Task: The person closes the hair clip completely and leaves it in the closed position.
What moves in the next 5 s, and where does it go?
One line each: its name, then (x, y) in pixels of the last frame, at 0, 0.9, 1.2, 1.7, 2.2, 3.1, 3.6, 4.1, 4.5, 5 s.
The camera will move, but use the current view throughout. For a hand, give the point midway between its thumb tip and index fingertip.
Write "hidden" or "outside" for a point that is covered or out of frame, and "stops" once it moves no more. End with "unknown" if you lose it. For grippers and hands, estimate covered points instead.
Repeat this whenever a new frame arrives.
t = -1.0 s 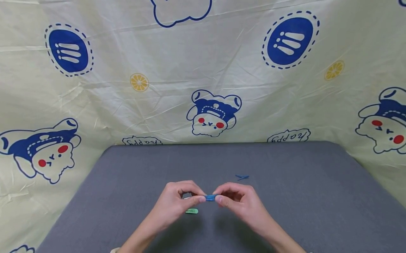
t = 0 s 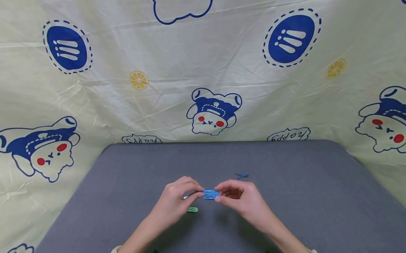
blue snap hair clip: (211, 193) (213, 200) (212, 202) (211, 205) (211, 207) stops
left hand: (212, 194) (213, 201) (213, 203) (211, 204) (211, 207) (212, 207) (214, 195) (225, 183) (230, 178) (233, 173)
right hand: (222, 193) (223, 201) (223, 203) (221, 205) (221, 207) (225, 206) (231, 195) (245, 187) (254, 179) (253, 172)

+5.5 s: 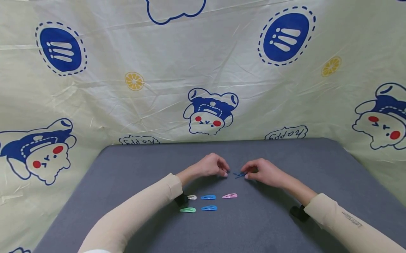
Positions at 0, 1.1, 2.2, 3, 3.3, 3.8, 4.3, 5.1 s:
blue snap hair clip: (240, 174) (240, 172) (232, 173) (227, 188) (226, 191) (223, 194) stops
left hand: (235, 171) (232, 169) (222, 172) (219, 187) (221, 191) (227, 195) stops
right hand: (249, 173) (250, 172) (241, 173) (238, 187) (236, 191) (234, 193) (232, 194) (232, 196)

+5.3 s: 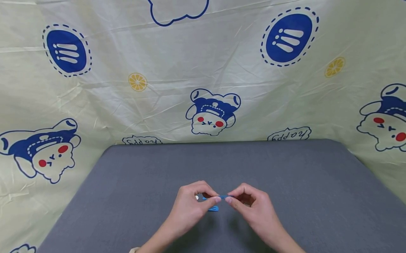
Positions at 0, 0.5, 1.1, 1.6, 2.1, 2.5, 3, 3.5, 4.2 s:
blue snap hair clip: (223, 197) (224, 193) (225, 192) (228, 191) (235, 197) (235, 202) (235, 203) stops
left hand: (228, 198) (228, 195) (229, 193) (230, 193) (236, 198) (236, 203) (235, 204) stops
right hand: (233, 197) (235, 193) (237, 190) (239, 189) (244, 197) (245, 202) stops

